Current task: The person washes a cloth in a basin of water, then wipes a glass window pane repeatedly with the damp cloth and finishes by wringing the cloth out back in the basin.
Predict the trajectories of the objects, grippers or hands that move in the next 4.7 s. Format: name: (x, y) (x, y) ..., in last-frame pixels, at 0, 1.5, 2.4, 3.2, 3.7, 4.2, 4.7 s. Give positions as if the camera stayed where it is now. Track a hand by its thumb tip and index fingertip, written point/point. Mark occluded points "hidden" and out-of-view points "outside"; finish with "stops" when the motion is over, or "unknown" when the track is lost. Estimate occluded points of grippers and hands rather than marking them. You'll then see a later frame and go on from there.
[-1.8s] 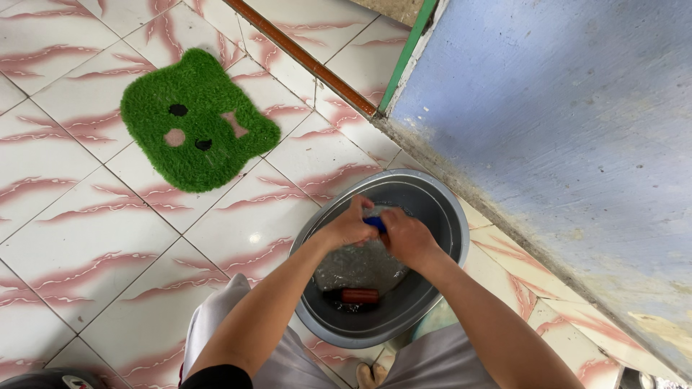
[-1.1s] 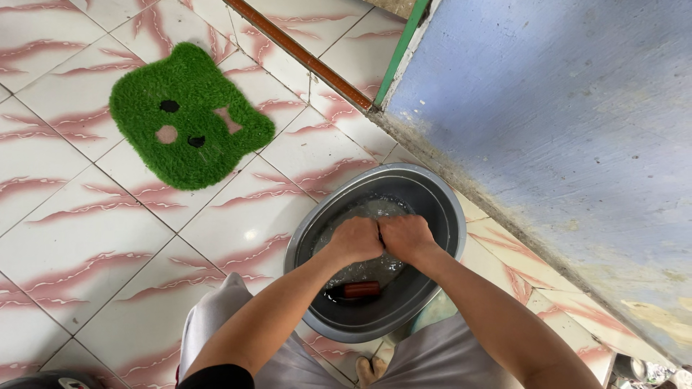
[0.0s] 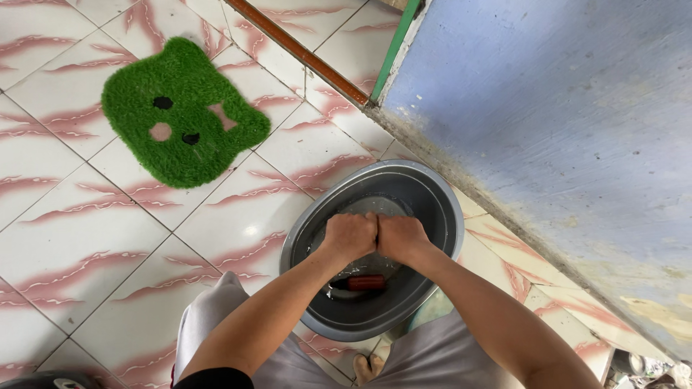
blue and grey cloth: hidden (376, 222) (388, 225) (398, 191) (359, 220) (366, 226) (366, 260)
left hand: (366, 237)/(362, 229) (366, 231)/(355, 221) (378, 220)/(376, 215) (355, 215)/(366, 195) (336, 254)/(345, 242) (340, 251)/(344, 242) (342, 241)/(342, 238)
right hand: (383, 240)/(385, 230) (403, 218)/(402, 204) (388, 212)/(390, 202) (433, 195)/(422, 190) (390, 248)/(382, 236) (398, 247)/(391, 238) (397, 235)/(397, 232)

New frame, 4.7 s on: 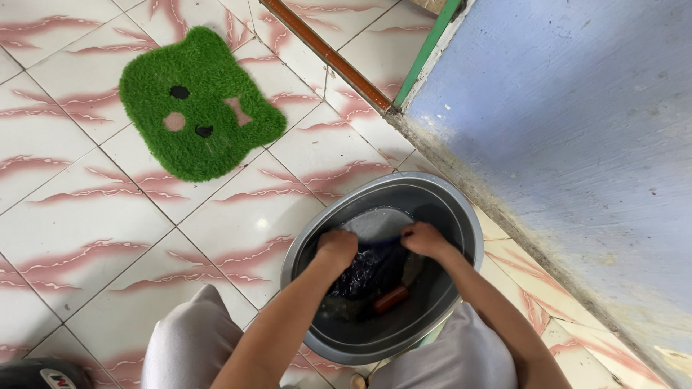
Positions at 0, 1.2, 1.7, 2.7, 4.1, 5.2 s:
blue and grey cloth: (371, 268) (375, 247) (371, 246) (380, 253) stops
left hand: (348, 246)/(348, 242) (352, 246)/(361, 237) (368, 260)/(357, 227) (373, 272)/(373, 235) (366, 281)/(361, 233) (370, 286)/(366, 234)
right hand: (406, 246)/(405, 243) (401, 236)/(400, 221) (393, 232)/(394, 230) (399, 231)/(397, 220) (397, 239)/(391, 231) (401, 239)/(396, 229)

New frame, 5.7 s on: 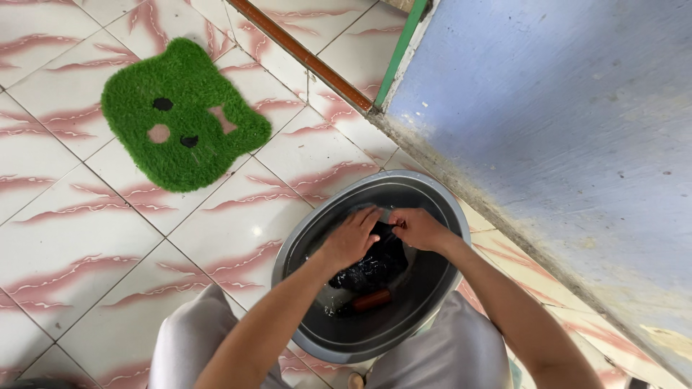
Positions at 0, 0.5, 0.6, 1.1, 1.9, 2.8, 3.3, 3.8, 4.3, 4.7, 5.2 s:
blue and grey cloth: (375, 259) (395, 216) (404, 209) (384, 225) (386, 221) (390, 257) (382, 241) (387, 232) (391, 224) hidden hidden
left hand: (377, 238)/(377, 213) (408, 233)/(405, 226) (405, 232)/(400, 227) (382, 238)/(389, 215) (376, 219)/(384, 194) (375, 244)/(393, 218) (372, 251)/(374, 228) (370, 260)/(371, 261) (375, 248)/(376, 213) (384, 253)/(395, 236) (369, 245)/(371, 242)
right hand: (395, 228)/(394, 223) (409, 210)/(411, 209) (430, 195)/(431, 195) (414, 248)/(397, 214) (386, 230)/(380, 225) (374, 272)/(372, 254) (382, 247)/(383, 233) (386, 245)/(386, 239) (394, 247)/(403, 243) (381, 272)/(392, 260) (387, 252)/(388, 247)

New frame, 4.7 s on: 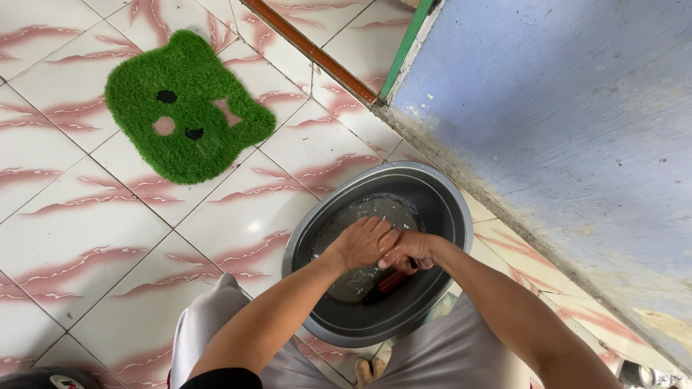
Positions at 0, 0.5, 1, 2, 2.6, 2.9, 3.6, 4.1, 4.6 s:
blue and grey cloth: hidden hidden hidden (380, 231) hidden hidden hidden (389, 232) (419, 246)
left hand: (386, 247)/(397, 230) (371, 239)/(373, 236) (379, 263)/(378, 261) (376, 235)/(364, 224) (376, 251)/(388, 234) (373, 252)/(371, 242) (379, 262)/(377, 264) (380, 227)/(379, 223) (409, 239)/(386, 240)
right hand: (383, 265)/(393, 254) (388, 245)/(389, 241) (383, 239)/(389, 234) (386, 253)/(383, 223) (371, 276)/(374, 264) (387, 246)/(387, 243) (383, 239)/(387, 235) (383, 250)/(403, 227) (453, 246)/(441, 243)

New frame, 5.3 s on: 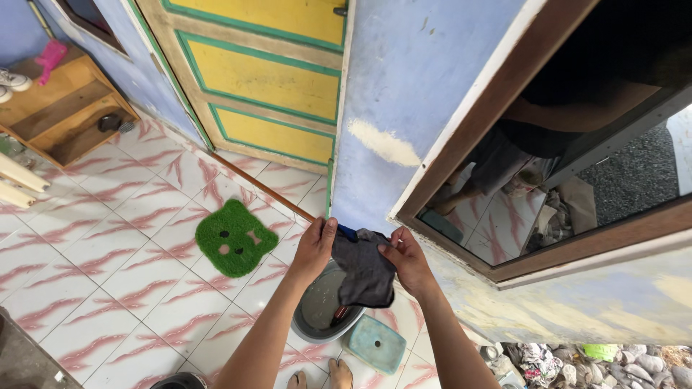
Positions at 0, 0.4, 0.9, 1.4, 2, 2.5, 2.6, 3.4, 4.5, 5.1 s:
blue and grey cloth: (363, 266) (372, 234) (380, 212) (395, 228) (479, 230) outside outside outside outside outside
left hand: (336, 221)/(333, 236) (302, 195)/(339, 202) (336, 192)/(334, 199) (356, 206)/(351, 196) (487, 207)/(477, 204) (469, 68)/(476, 26) (461, 64)/(476, 27) (471, 58)/(481, 24) outside outside
right hand: (382, 247)/(393, 243) (413, 227)/(409, 223) (429, 218)/(437, 216) (433, 247)/(441, 241) (494, 232)/(492, 221) (690, 67)/outside (667, 61)/outside (652, 25)/outside outside outside

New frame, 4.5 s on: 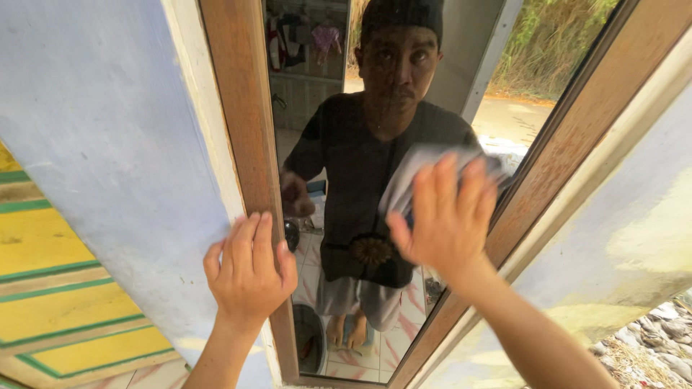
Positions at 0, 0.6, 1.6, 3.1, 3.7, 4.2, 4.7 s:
blue and grey cloth: (441, 186) (515, 57) (324, 224) (533, 23) (459, 185) (472, 153) (481, 152)
left hand: (277, 241)/(264, 214) (273, 154)/(257, 111) (247, 149)/(252, 116) (244, 152)/(248, 125) (258, 147)/(249, 119) stops
right hand: (396, 211)/(431, 162) (431, 96)/(525, 32) (311, 258)/(290, 215) (442, 44)/outside (386, 195)/(470, 155) (399, 175)/(481, 133) (410, 153)/(506, 125)

